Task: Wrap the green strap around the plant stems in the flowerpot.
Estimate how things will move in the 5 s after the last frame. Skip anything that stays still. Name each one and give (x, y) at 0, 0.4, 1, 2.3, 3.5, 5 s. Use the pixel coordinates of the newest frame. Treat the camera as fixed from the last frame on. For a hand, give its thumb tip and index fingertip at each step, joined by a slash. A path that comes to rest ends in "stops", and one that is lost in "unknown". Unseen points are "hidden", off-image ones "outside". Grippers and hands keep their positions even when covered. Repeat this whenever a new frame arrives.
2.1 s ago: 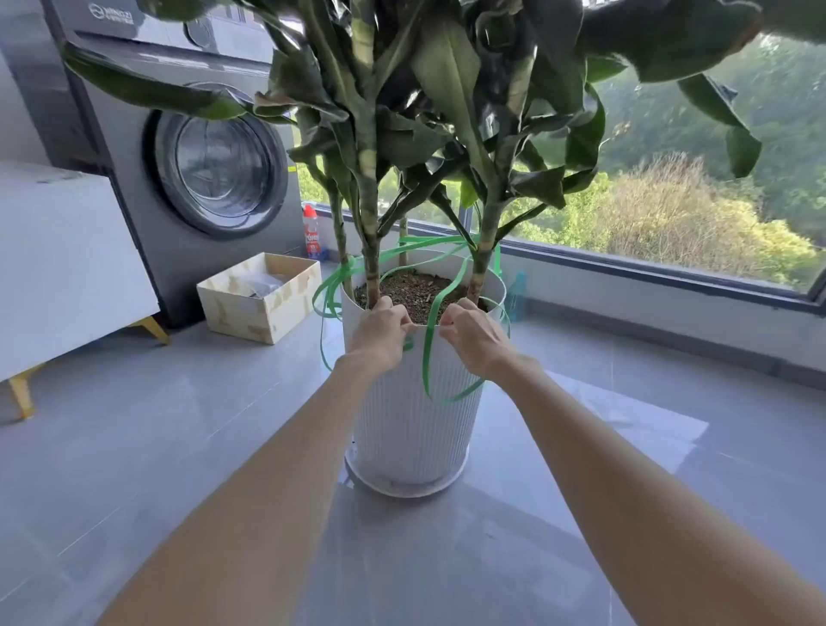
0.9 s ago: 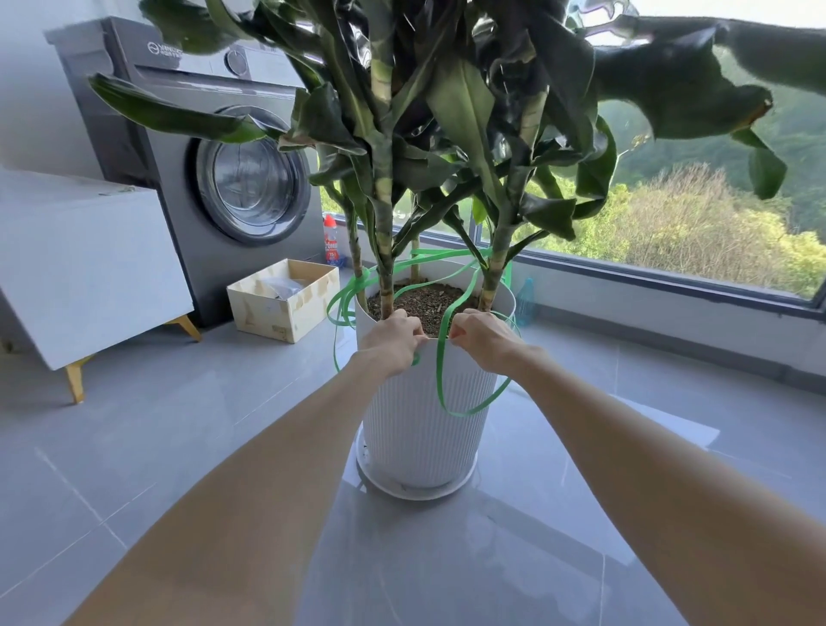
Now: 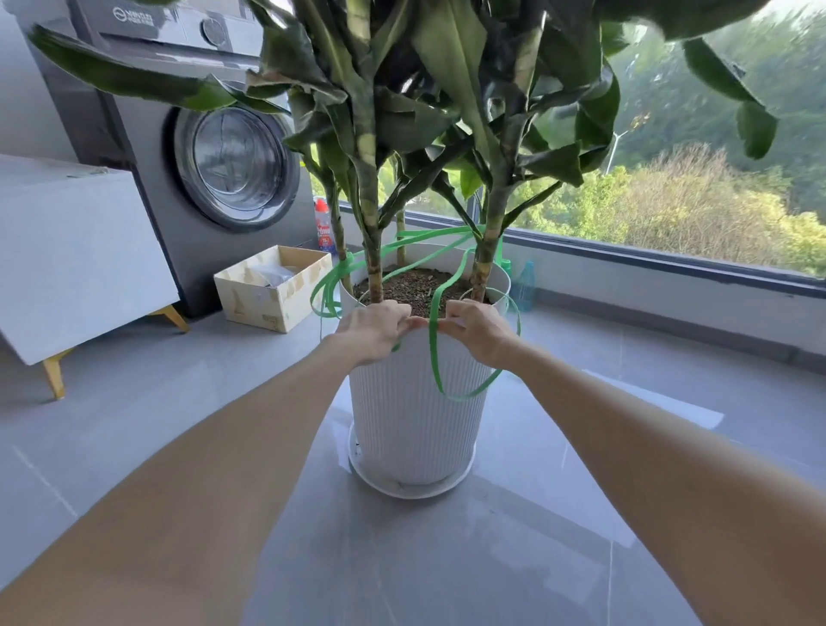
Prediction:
long green plastic strap: (343, 268) (338, 282) (338, 290) (334, 286) (351, 273) (393, 304)
left hand: (425, 315)/(395, 332) (397, 336)/(392, 344) (398, 356)/(406, 358) (316, 342)/(321, 346) (337, 289)/(351, 290) (327, 308)/(338, 330)
right hand: (432, 322)/(461, 329) (436, 338)/(464, 345) (466, 353)/(443, 347) (503, 349)/(490, 353) (417, 323)/(382, 292) (477, 360)/(506, 396)

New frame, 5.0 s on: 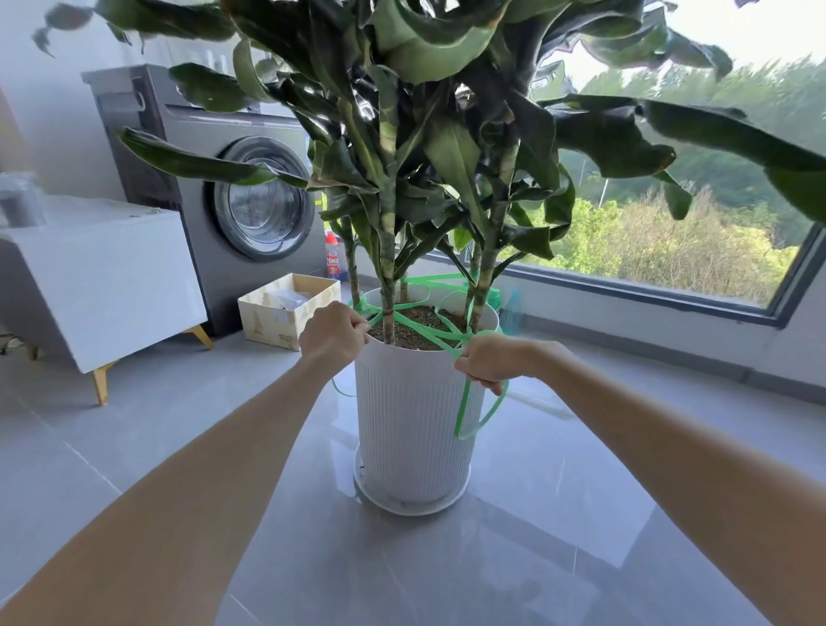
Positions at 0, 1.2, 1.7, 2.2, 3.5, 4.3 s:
long green plastic strap: (403, 319) (409, 320) (401, 326) (401, 329) (402, 333) (404, 336)
long green plastic strap: hidden hidden hidden hidden (463, 382) (469, 400)
left hand: (356, 321)/(363, 337) (352, 333)/(346, 335) (361, 332)/(358, 336) (355, 339)/(350, 341) (357, 356)/(356, 360) (355, 356)/(355, 363)
right hand: (460, 358)/(479, 380) (473, 366)/(466, 370) (434, 497)/(452, 500) (444, 408)/(471, 418) (466, 357)/(468, 354) (446, 327)/(453, 342)

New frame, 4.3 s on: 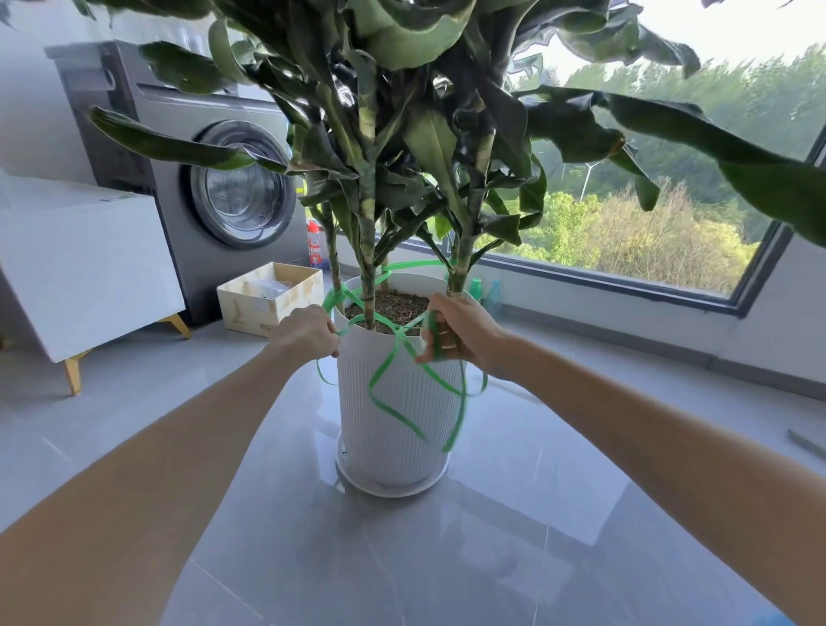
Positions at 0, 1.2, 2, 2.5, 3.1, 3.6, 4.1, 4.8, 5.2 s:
long green plastic strap: (445, 381) (447, 389) (503, 396) (512, 397) (445, 392) (454, 412) (464, 405) (505, 394) (510, 396)
left hand: (336, 341)/(336, 348) (347, 348)/(350, 361) (345, 352)/(345, 360) (355, 359)/(355, 364) (353, 348)/(355, 362) (343, 352)/(342, 365) stops
right hand: (424, 311)/(431, 325) (431, 323)/(440, 326) (537, 401)/(544, 413) (518, 439)/(533, 433) (429, 335)/(438, 332) (426, 370)/(421, 368) (461, 347)/(458, 344) (450, 318)/(453, 313) (475, 391)/(478, 391)

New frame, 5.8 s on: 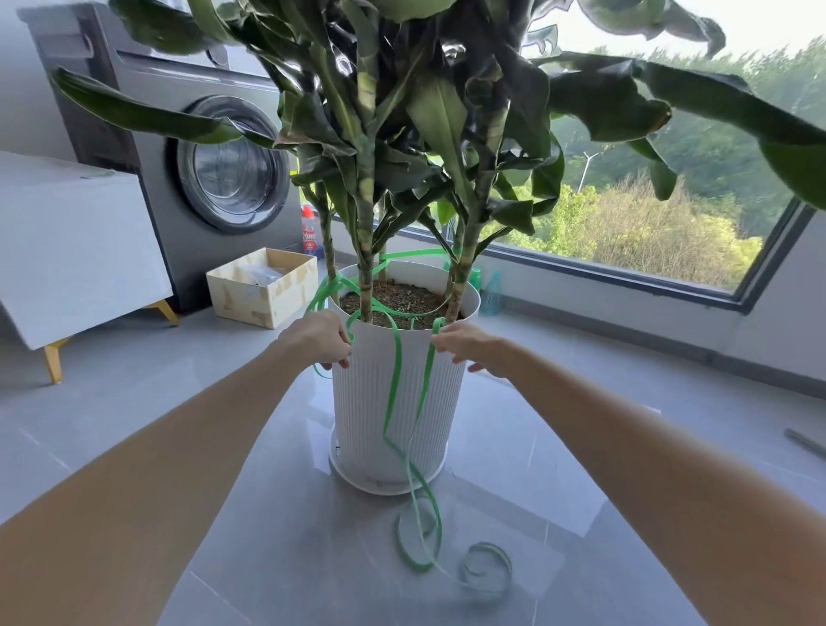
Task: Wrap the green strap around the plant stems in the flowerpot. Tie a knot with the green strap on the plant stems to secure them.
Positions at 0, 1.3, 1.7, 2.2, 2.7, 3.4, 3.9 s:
long green plastic strap: (388, 318) (385, 315) (384, 313) (388, 310) (392, 310) (384, 281) (381, 269)
long green plastic strap: (421, 407) (544, 523) stops
left hand: (346, 346)/(348, 360) (340, 336)/(340, 350) (338, 335)/(336, 345) (345, 312)/(352, 318) (360, 316)/(362, 307) (353, 273)/(359, 275) (349, 262)/(346, 268)
right hand: (433, 342)/(436, 355) (454, 372)/(453, 370) (379, 340)/(377, 345) (420, 318)/(414, 330) (422, 335)/(425, 316) (401, 282)/(393, 279) (402, 264)/(391, 260)

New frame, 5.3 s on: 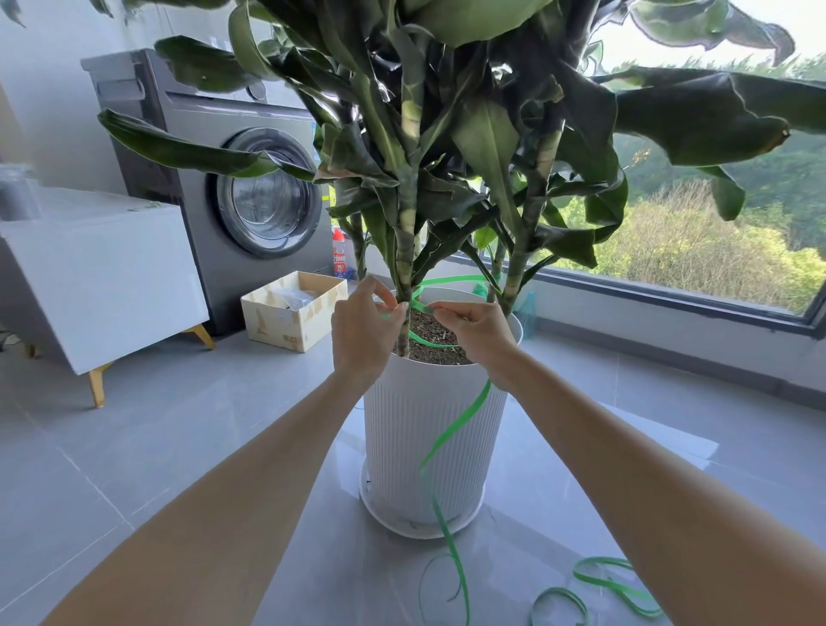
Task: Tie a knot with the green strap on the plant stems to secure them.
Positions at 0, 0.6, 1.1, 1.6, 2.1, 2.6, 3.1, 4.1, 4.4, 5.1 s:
long green plastic strap: (418, 306) (419, 309) (419, 310) (421, 310) (419, 310) (417, 311) (411, 310) (398, 310) stops
left hand: (405, 298)/(391, 301) (407, 298)/(392, 305) (407, 299)/(387, 308) (410, 298)/(392, 309) (405, 298)/(387, 308) (407, 298)/(387, 309) (392, 299)/(378, 309) (419, 319)/(391, 305) (406, 316)/(395, 312) (395, 314)/(389, 315)
right hand: (440, 308)/(431, 304) (440, 322)/(430, 317) (435, 322)/(423, 315) (444, 320)/(426, 313) (436, 321)/(416, 309) (433, 322)/(415, 308) (432, 322)/(411, 307) (464, 345)/(413, 301) (457, 340)/(411, 302) (410, 306)/(414, 298)

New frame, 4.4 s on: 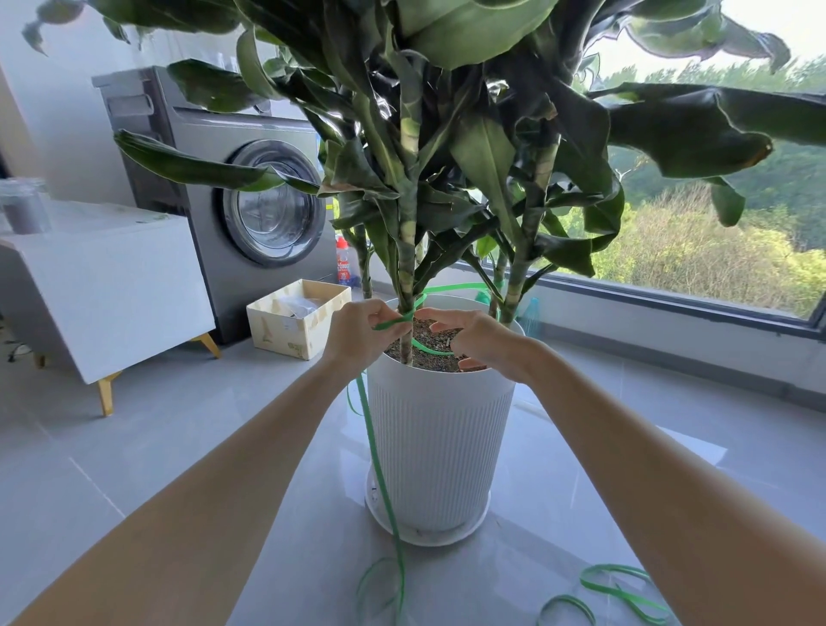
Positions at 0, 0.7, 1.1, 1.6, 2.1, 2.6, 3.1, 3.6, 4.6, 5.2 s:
left hand: (410, 324)/(400, 320) (399, 323)/(393, 324) (404, 328)/(393, 324) (416, 334)/(411, 324) (415, 334)/(410, 329) (416, 338)/(413, 330) (407, 338)/(403, 336) (390, 320)/(381, 325) (397, 308)/(393, 310) (402, 309)/(398, 304)
right hand: (461, 348)/(415, 310) (415, 314)/(418, 306) (430, 325)/(419, 308) (425, 312)/(417, 304) (415, 309)/(416, 309) (418, 310)/(419, 308) (417, 310)/(422, 313) (414, 311)/(420, 314) (417, 311)/(418, 310) (462, 302)/(458, 301)

